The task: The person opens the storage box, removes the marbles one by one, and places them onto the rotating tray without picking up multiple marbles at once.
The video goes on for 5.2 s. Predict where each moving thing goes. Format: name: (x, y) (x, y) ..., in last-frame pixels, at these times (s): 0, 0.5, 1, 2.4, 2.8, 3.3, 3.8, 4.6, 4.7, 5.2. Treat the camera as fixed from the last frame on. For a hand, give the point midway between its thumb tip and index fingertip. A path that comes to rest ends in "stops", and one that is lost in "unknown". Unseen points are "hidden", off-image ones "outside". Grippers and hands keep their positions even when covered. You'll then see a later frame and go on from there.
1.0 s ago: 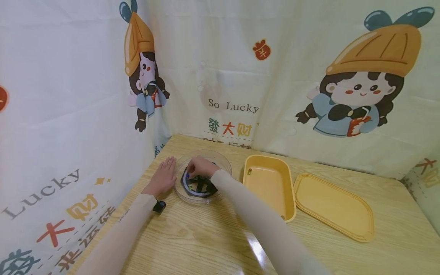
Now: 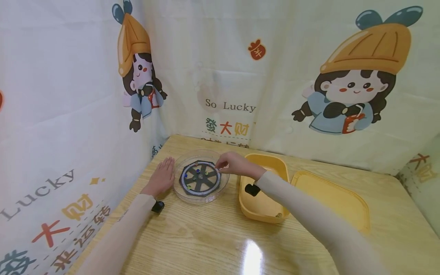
green glass marble: (246, 172) (246, 172) (246, 172) hidden hidden hidden hidden (226, 157) (223, 157) (214, 160)
right hand: (216, 172) (245, 165) (254, 167) (246, 176) (246, 177) (246, 178) (247, 172) (225, 158) (221, 158) (212, 163)

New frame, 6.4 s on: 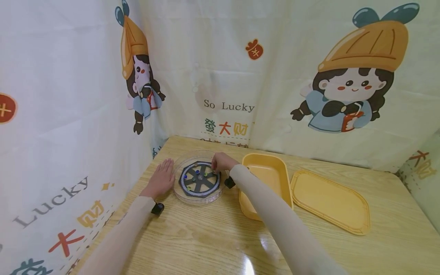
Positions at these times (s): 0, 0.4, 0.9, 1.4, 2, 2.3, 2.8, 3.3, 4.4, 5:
red glass marble: (247, 168) (247, 168) (247, 168) (247, 168) (247, 168) hidden hidden hidden (248, 164) (228, 152)
right hand: (213, 173) (218, 165) (241, 171) (252, 178) (248, 170) (247, 171) (245, 173) (245, 174) (248, 165) (227, 153)

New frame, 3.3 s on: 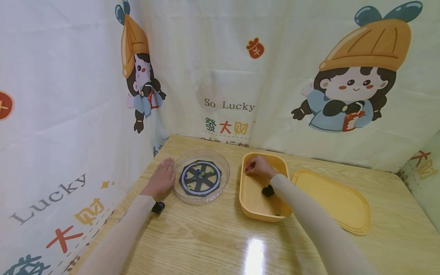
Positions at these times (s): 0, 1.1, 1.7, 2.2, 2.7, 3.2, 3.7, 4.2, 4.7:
red glass marble: hidden (248, 163) (228, 152) (210, 157) (206, 163) (206, 167) stops
right hand: (246, 173) (248, 164) (227, 152) (208, 158) (205, 164) (204, 167) (205, 168) (209, 164) (214, 162)

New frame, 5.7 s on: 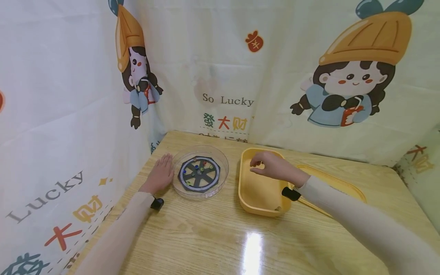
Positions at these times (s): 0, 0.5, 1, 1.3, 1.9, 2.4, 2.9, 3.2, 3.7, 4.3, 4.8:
left hand: (170, 163) (170, 164) (170, 164) (169, 164) (169, 163) (169, 163) (185, 158) (215, 160) (263, 168) (283, 197) (284, 208)
right hand: (251, 171) (280, 166) (292, 171) (292, 176) (290, 179) (289, 178) (289, 178) (289, 175) stops

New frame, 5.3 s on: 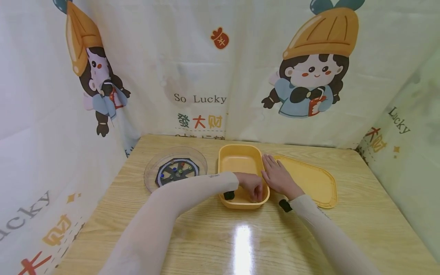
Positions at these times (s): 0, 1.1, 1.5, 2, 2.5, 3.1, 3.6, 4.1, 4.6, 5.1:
dark glass marble: hidden (249, 195) (248, 186) (234, 173) (194, 158) (182, 166) (189, 177) (188, 179) hidden hidden
left hand: (257, 203) (250, 197) (249, 190) (235, 177) (195, 160) (181, 169) (188, 179) (188, 181) (203, 171) (247, 181)

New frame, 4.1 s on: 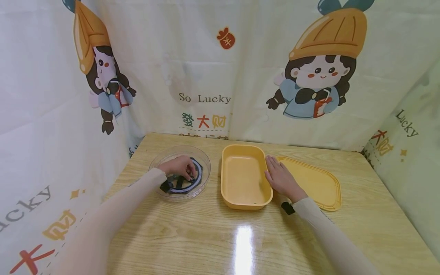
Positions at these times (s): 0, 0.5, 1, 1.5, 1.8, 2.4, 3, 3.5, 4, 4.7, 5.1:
green glass marble: (255, 204) (255, 204) (255, 204) (255, 204) (255, 204) hidden hidden (253, 198) (250, 180) (211, 164) (191, 171)
left hand: (191, 180) (207, 171) (251, 181) (261, 198) (258, 204) (256, 206) (256, 206) (253, 202) (251, 185) (212, 167) (191, 175)

